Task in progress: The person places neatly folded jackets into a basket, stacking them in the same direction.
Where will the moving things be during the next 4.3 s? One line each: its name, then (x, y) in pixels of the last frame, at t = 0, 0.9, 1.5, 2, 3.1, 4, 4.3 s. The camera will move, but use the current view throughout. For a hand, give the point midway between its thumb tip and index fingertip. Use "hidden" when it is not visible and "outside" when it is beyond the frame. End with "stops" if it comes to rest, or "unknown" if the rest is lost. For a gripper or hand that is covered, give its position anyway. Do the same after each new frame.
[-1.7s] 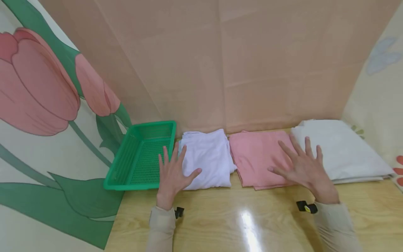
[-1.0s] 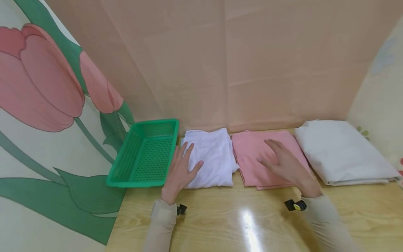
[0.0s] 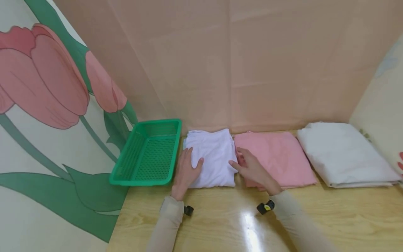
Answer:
folded pale lavender jacket: (211, 158) (210, 159) (211, 161) (211, 162) (212, 158) (198, 143) (190, 142)
left hand: (204, 153) (201, 158) (200, 156) (204, 158) (202, 150) (186, 135) (178, 132)
right hand: (240, 155) (234, 154) (231, 157) (231, 156) (235, 147) (223, 132) (215, 129)

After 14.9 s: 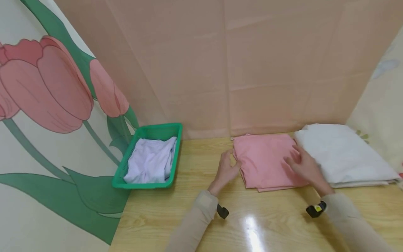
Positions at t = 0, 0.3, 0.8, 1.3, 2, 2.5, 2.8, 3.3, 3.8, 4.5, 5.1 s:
folded pink jacket: (269, 162) (270, 162) (268, 163) (268, 164) (267, 165) (266, 166) (265, 167) (260, 163) (251, 158) (234, 155) (221, 152)
left hand: (245, 155) (249, 157) (250, 158) (257, 160) (254, 164) (252, 165) (251, 164) (244, 159) (234, 153) (221, 146) (207, 143)
right hand: (297, 150) (298, 156) (298, 161) (296, 158) (291, 160) (290, 160) (288, 160) (284, 155) (276, 148) (260, 143) (247, 141)

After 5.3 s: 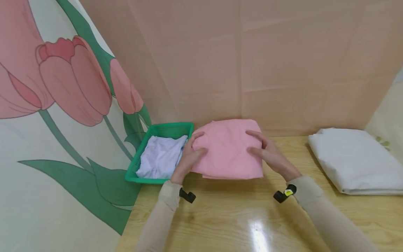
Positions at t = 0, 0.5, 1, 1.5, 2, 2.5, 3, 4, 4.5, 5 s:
folded pink jacket: (227, 149) (214, 147) (200, 146) (186, 145) (172, 144) (164, 142) (160, 144) (162, 151) (164, 152) (165, 152)
left hand: (213, 141) (199, 138) (186, 137) (172, 135) (157, 135) (149, 135) (144, 134) (150, 142) (156, 148) (158, 149)
right hand: (254, 140) (240, 139) (227, 136) (214, 136) (200, 136) (191, 136) (186, 137) (188, 145) (187, 147) (188, 160)

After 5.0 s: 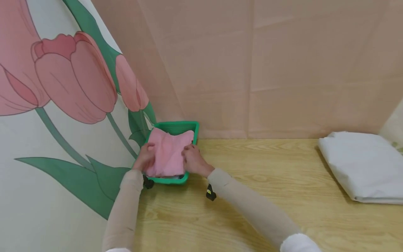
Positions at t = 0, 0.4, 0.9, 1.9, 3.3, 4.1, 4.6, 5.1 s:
left hand: (161, 148) (158, 141) (164, 140) (189, 140) (233, 139) (260, 135) (275, 136) (290, 141)
right hand: (192, 161) (192, 165) (197, 158) (231, 151) (297, 138) (337, 134) (368, 133) (399, 140)

